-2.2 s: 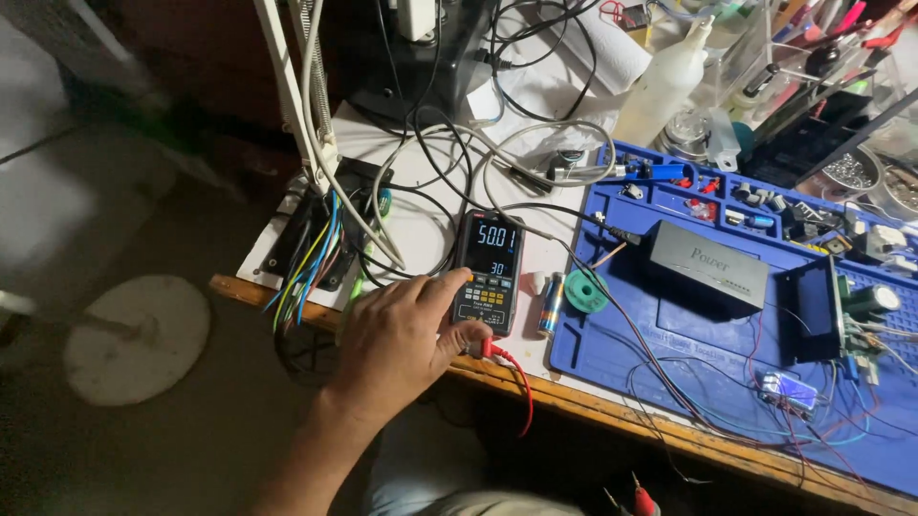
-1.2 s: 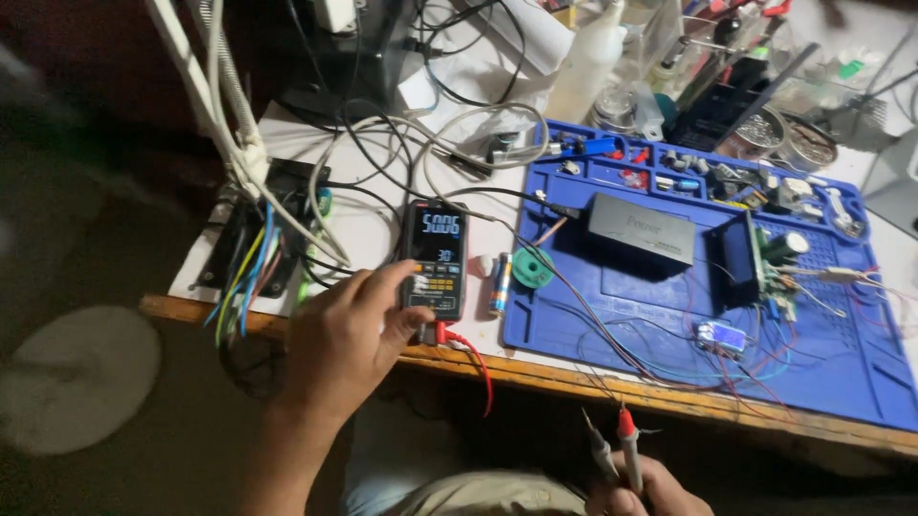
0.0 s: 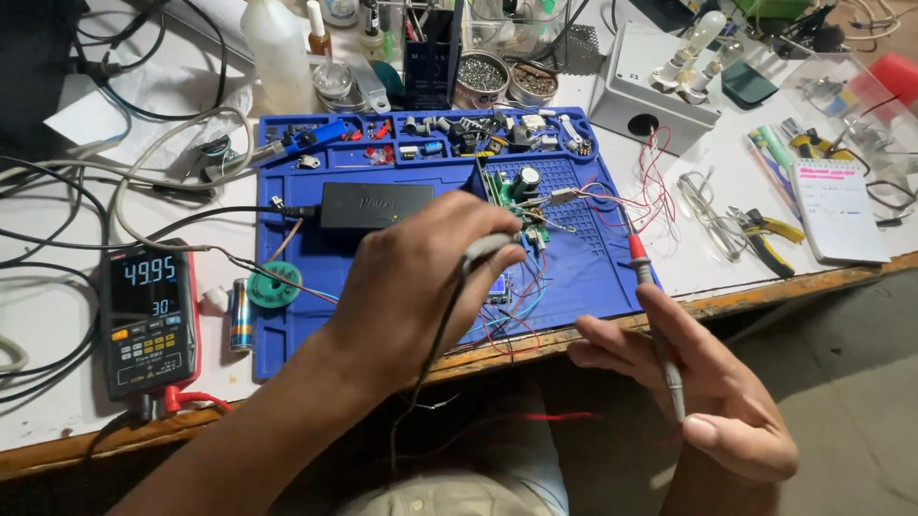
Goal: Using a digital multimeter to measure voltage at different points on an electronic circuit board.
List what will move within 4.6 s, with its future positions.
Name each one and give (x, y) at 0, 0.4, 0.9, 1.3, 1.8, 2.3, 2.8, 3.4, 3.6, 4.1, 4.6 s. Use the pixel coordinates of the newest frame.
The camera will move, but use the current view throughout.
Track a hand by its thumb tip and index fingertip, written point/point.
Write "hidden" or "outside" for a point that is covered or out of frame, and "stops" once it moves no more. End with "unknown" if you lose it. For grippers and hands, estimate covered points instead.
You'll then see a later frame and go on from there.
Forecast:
grey multimeter probe with black tip and black lead: (489, 245) (531, 163) (535, 177) (533, 180) (534, 182) (535, 182) (534, 181) (534, 181) (533, 181) (534, 180) (540, 183)
grey multimeter probe with red tip and red lead: (656, 322) (638, 253) (606, 237) (593, 236) (588, 236) (581, 236) (577, 237) (576, 239) (575, 239) (578, 242) (592, 239)
left hand: (517, 252)/(512, 235) (549, 192)/(523, 190) (544, 194)/(517, 195) (543, 198)/(516, 197) (542, 196)/(517, 196) (540, 195)/(518, 200) (540, 192)/(518, 203) (537, 193)/(519, 204) (538, 193)/(518, 204) (537, 194)/(519, 204) (541, 203)/(519, 200)
right hand: (691, 431)/(650, 293) (649, 270)/(628, 231) (609, 236)/(584, 225) (593, 235)/(570, 226) (585, 234)/(563, 225) (571, 231)/(556, 223) (567, 234)/(552, 226) (567, 235)/(549, 230) (567, 236)/(549, 231) (566, 238)/(550, 232) (583, 232)/(568, 262)

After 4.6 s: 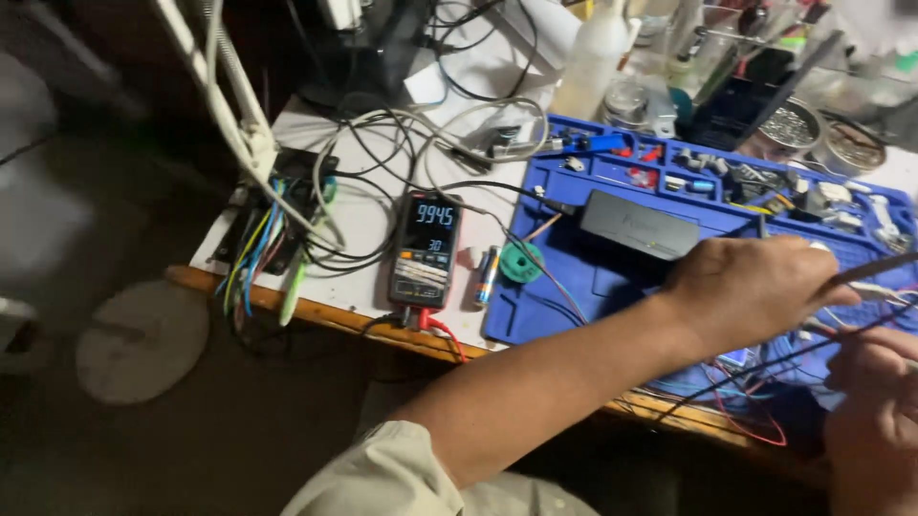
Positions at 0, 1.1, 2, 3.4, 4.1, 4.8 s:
right hand: (883, 345)/(838, 369) (885, 350)/(833, 375) (888, 346)/(839, 341) (882, 348)/(842, 337) stops

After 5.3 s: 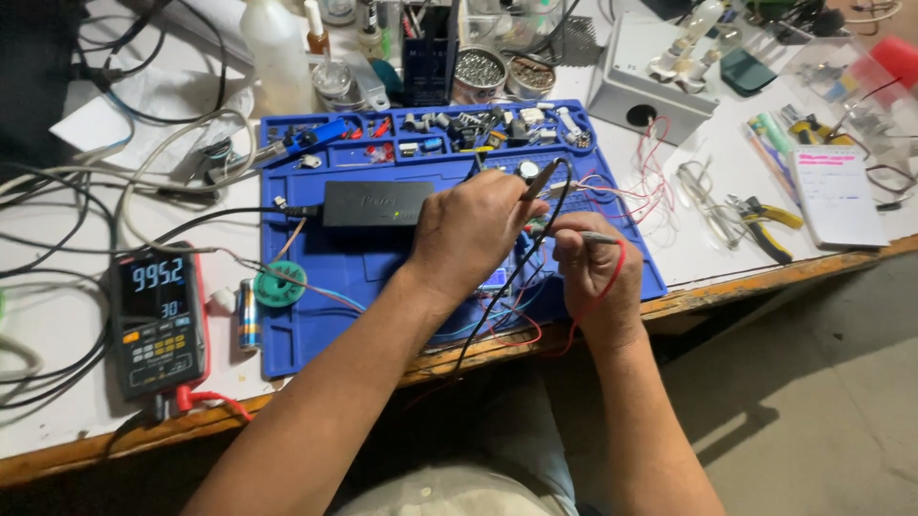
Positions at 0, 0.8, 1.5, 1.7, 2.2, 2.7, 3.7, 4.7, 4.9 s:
grey multimeter probe with red tip and red lead: (577, 234) (575, 197) (562, 191) stops
left hand: (543, 200)/(519, 209) (534, 197)/(514, 207) (516, 206)/(505, 210) (480, 256)/(470, 260) (464, 314)/(459, 319) (465, 314)/(462, 318) (457, 317)/(471, 313) (458, 310)/(462, 315) (459, 309)/(462, 316)
right hand: (563, 231)/(549, 231) (537, 184)/(526, 183) (537, 175)/(529, 177) (540, 176)/(531, 180) (535, 176)/(527, 180) (536, 176)/(527, 179) (544, 177)/(532, 183) (547, 166)/(542, 173) (547, 168)/(542, 173)

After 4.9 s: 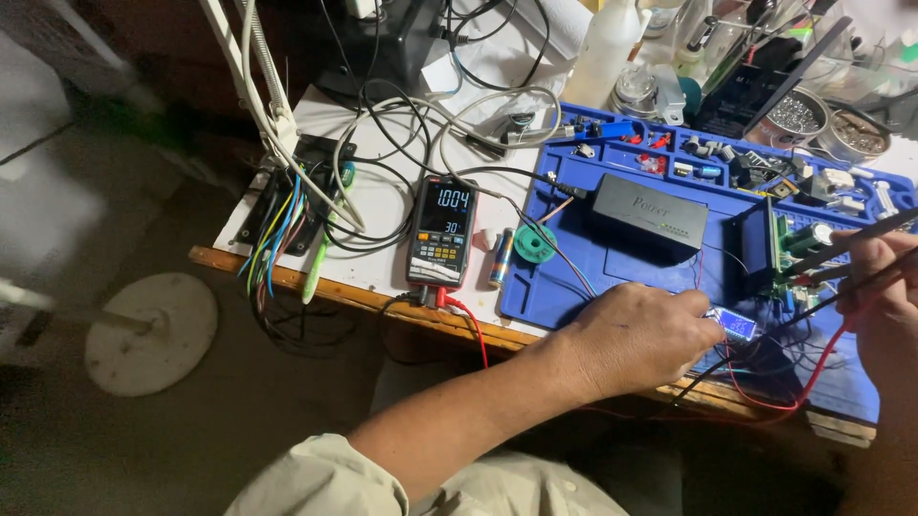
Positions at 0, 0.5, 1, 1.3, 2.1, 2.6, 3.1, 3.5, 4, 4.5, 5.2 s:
grey multimeter probe with red tip and red lead: (865, 267) (881, 261) stops
left hand: (692, 338)/(692, 346) (692, 339)/(693, 346) (709, 359)/(717, 340) stops

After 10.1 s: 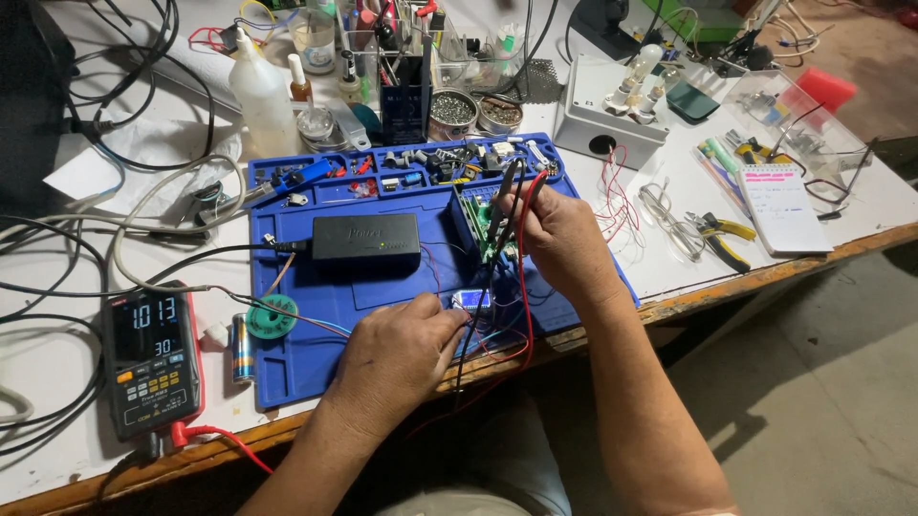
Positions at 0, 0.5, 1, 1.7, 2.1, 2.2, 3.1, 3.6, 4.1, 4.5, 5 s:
grey multimeter probe with black tip and black lead: (502, 193) (516, 189) (522, 184) (508, 190) stops

